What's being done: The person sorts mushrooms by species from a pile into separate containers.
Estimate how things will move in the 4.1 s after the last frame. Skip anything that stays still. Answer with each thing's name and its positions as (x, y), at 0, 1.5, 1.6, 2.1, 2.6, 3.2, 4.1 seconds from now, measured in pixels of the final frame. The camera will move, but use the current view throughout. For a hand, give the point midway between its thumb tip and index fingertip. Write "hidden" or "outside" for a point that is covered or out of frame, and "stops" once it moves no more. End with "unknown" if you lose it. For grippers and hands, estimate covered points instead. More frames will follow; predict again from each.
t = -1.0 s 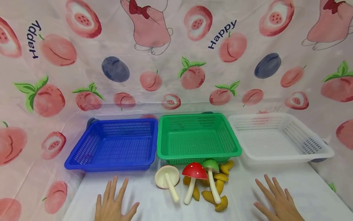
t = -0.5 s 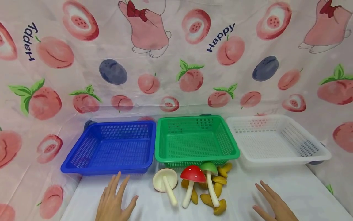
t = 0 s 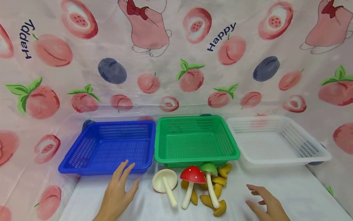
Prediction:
yellow-brown toy mushroom: (214, 204) (214, 204) (215, 204) (222, 202) (222, 209) (234, 209) (255, 175)
left hand: (138, 171) (164, 160) stops
right hand: (245, 192) (219, 203) (220, 203) (226, 202) (228, 207) (243, 207) (264, 176)

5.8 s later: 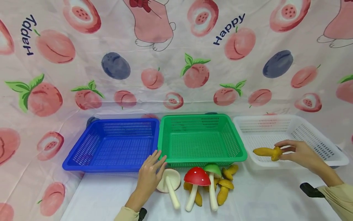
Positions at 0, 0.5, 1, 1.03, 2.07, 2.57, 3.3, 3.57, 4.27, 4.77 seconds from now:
yellow-brown toy mushroom: (269, 152) (266, 157) stops
right hand: (275, 151) (270, 155) (268, 156) (268, 156) (263, 161) (248, 170) (234, 178) (229, 181) (224, 185) (226, 185)

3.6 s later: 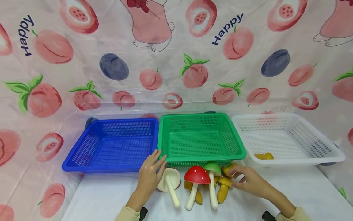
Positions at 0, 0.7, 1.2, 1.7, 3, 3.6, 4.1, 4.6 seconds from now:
yellow-brown toy mushroom: (224, 188) (225, 189) (226, 190) (231, 185) (254, 162) (261, 153) (263, 147) (263, 145)
right hand: (229, 179) (224, 183) (225, 184) (232, 179) (255, 158) (262, 147) (266, 143) (266, 141)

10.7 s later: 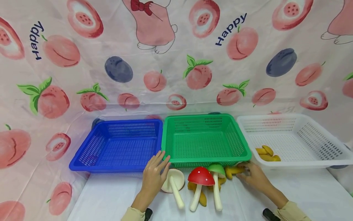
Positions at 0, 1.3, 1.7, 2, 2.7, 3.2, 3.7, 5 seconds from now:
yellow-brown toy mushroom: (234, 171) (240, 173) (243, 172) (244, 173) (250, 165) (254, 157) (258, 147) (274, 142)
right hand: (237, 170) (243, 174) (247, 173) (249, 174) (255, 166) (260, 158) (263, 148) (280, 147)

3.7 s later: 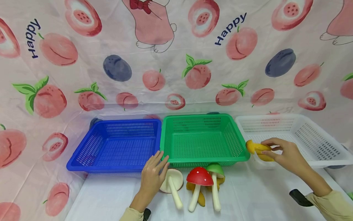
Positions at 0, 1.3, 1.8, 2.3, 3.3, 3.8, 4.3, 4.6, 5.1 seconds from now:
yellow-brown toy mushroom: (256, 147) (273, 142) (278, 148) (284, 153) stops
right hand: (262, 148) (278, 147) unknown

